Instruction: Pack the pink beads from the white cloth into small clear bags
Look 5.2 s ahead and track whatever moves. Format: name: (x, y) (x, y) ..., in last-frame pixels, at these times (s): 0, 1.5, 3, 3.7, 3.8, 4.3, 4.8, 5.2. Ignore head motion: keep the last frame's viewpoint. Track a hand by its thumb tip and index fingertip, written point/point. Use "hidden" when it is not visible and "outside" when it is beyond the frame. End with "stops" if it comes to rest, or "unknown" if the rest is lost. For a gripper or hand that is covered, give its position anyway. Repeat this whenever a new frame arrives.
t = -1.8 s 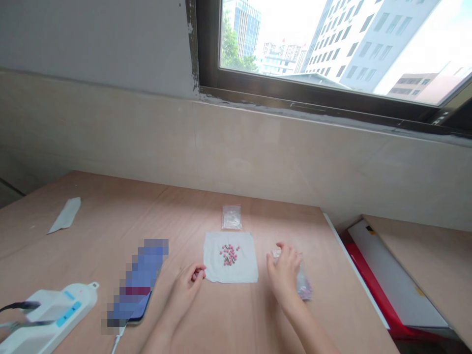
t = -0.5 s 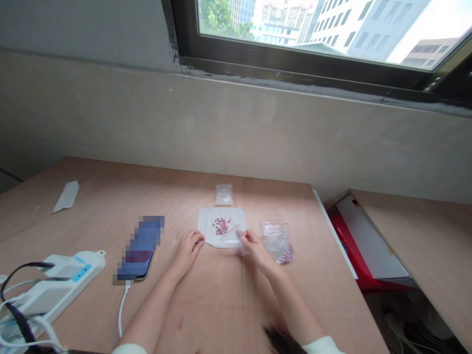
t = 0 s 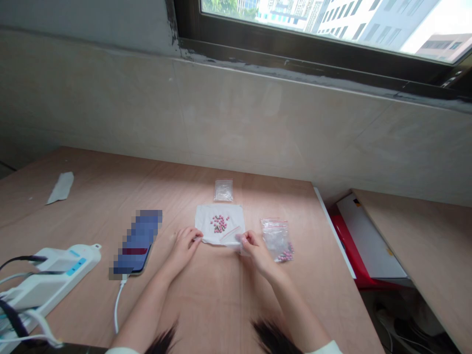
small clear zip bag: (234, 236) (214, 233) (202, 232) (205, 226) (210, 230) (214, 235) stops
left hand: (200, 237)/(204, 237) (213, 243)/(211, 248) (191, 230)/(188, 233) (197, 224)/(194, 226) (197, 241)/(196, 240) (208, 224)/(210, 228) (205, 226)/(207, 227) (213, 227)/(214, 232)
right hand: (241, 236)/(244, 243) (215, 238)/(215, 239) (214, 233)/(217, 237) (219, 227)/(221, 231) (224, 225)/(225, 227) (224, 225)/(223, 223) (223, 225)/(223, 227) (218, 225)/(221, 228)

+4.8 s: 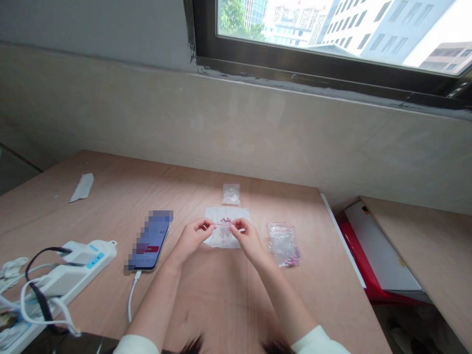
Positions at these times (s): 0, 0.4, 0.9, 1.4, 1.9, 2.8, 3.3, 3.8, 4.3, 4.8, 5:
small clear zip bag: (223, 235) (223, 233) (230, 233) (235, 233) (240, 230) (233, 213) (230, 192) stops
small clear zip bag: hidden hidden hidden hidden hidden (282, 240) (282, 240) (279, 238) (238, 234) (227, 235) (224, 234)
left hand: (216, 226)/(216, 227) (223, 227)/(224, 232) (186, 265)/(185, 257) (200, 256)/(202, 257) (222, 220)/(224, 217) (210, 210)/(210, 209) (204, 226)/(205, 225) (204, 229)/(204, 226) (232, 232)/(238, 229) (228, 239)/(222, 243) (226, 238)/(217, 242)
right hand: (232, 226)/(231, 228) (227, 225)/(229, 228) (234, 222)/(235, 227) (241, 222)/(242, 227) (246, 217)/(246, 222) (233, 213)/(235, 219) (242, 193)/(248, 190) (285, 248)/(281, 244) (248, 231)/(239, 233) (228, 237)/(229, 241) (225, 233)/(228, 238)

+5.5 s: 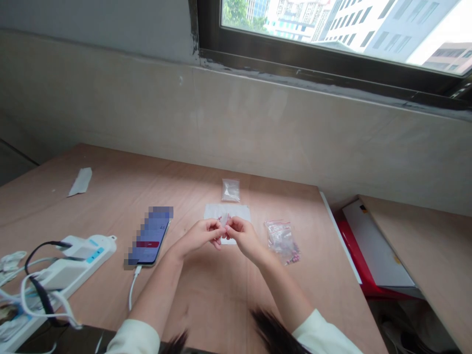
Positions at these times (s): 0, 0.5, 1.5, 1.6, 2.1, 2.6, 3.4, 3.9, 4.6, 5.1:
small clear zip bag: (223, 229) (225, 230) (225, 219) (222, 226) (223, 222) (210, 230) (215, 225) (219, 222) (231, 218) (227, 232)
left hand: (227, 230)/(223, 236) (225, 221)/(221, 228) (218, 224)/(215, 231) (218, 225)/(214, 233) (215, 220)/(217, 220) (201, 229)/(198, 230) (208, 220)/(201, 225) (211, 215)/(202, 213) (204, 221)/(201, 223) (223, 217)/(223, 224)
right hand: (225, 228)/(229, 232) (231, 225)/(232, 229) (233, 218)/(230, 217) (230, 221)/(227, 220) (227, 222)/(224, 221) (226, 225)/(227, 227) (225, 227)/(228, 233) (227, 226)/(228, 231) (243, 217)/(242, 219) (239, 218)/(238, 222)

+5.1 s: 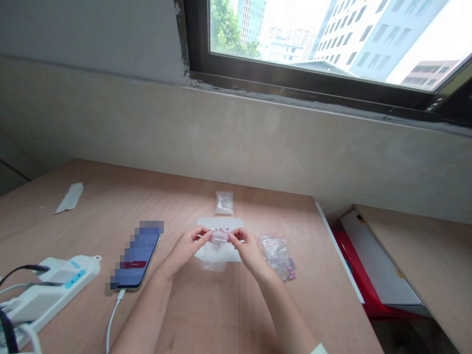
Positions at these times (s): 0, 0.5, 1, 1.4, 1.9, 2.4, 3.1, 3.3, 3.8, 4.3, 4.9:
small clear zip bag: (217, 249) (215, 247) (218, 257) (219, 262) (217, 252) (223, 199) stops
small clear zip bag: hidden hidden hidden hidden (275, 251) (275, 251) (271, 249) (270, 249) (276, 255) (221, 260) (216, 257)
left hand: (212, 233)/(213, 240) (210, 238)/(209, 243) (218, 236)/(216, 247) (210, 238)/(207, 249) (205, 235)/(206, 241) (201, 244)/(204, 250) (200, 245)/(203, 250) (201, 246)/(203, 250) (201, 249)/(203, 252) (213, 262)/(218, 259) (217, 255)/(205, 263)
right hand: (230, 233)/(229, 238) (223, 239)/(224, 244) (220, 235)/(221, 240) (222, 236)/(226, 246) (222, 248)/(225, 256) (225, 198)/(227, 200) (257, 225)/(261, 220) (275, 259)/(280, 252) (291, 257)/(288, 256) (230, 254)/(223, 256) (214, 251)/(217, 258)

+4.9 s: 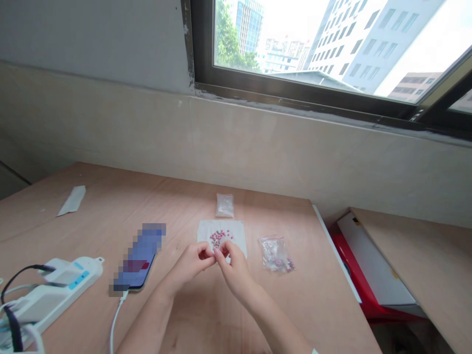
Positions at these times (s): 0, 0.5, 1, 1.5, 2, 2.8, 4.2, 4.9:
small clear zip bag: (221, 255) (214, 243) (217, 253) (215, 250) (201, 251) (207, 245) (219, 241) (218, 247)
left hand: (220, 255)/(208, 263) (214, 242)/(205, 252) (219, 255)/(212, 265) (202, 252)/(204, 256) (192, 251)/(190, 256) (197, 240)/(192, 252) (201, 253)/(203, 242) (211, 240)/(210, 245)
right hand: (217, 250)/(220, 257) (221, 246)/(222, 251) (224, 253)/(219, 251) (220, 246)/(220, 241) (216, 251)/(218, 255) (218, 247)/(222, 250) (228, 237)/(228, 237) (226, 241)/(229, 244)

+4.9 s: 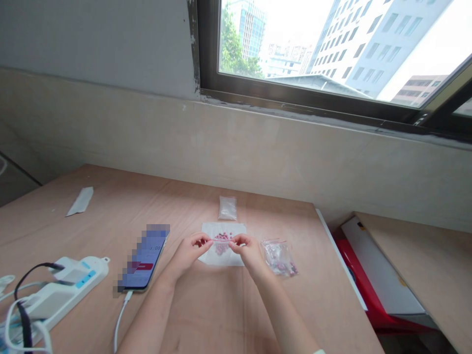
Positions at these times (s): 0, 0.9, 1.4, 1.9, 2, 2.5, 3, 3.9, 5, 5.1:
small clear zip bag: (221, 249) (225, 265) (224, 263) (222, 258) (222, 252) (221, 245) (226, 201) (229, 207) stops
small clear zip bag: hidden hidden hidden hidden hidden (278, 256) (278, 256) (276, 250) (228, 259) (227, 254)
left hand: (214, 242)/(213, 247) (221, 246)/(220, 254) (217, 245)/(214, 255) (216, 242)/(213, 250) (214, 237)/(212, 245) (208, 235)/(208, 237) (204, 247)/(206, 251) (205, 249)/(206, 252) (217, 261)/(220, 263) (217, 256)/(218, 260)
right hand: (229, 243)/(232, 246) (223, 243)/(227, 246) (225, 242)/(226, 249) (229, 239)/(229, 247) (226, 243)/(226, 248) (226, 254)/(227, 256) (229, 203)/(229, 205) (267, 239)/(272, 235) (237, 250)/(233, 248) (237, 247)/(238, 243)

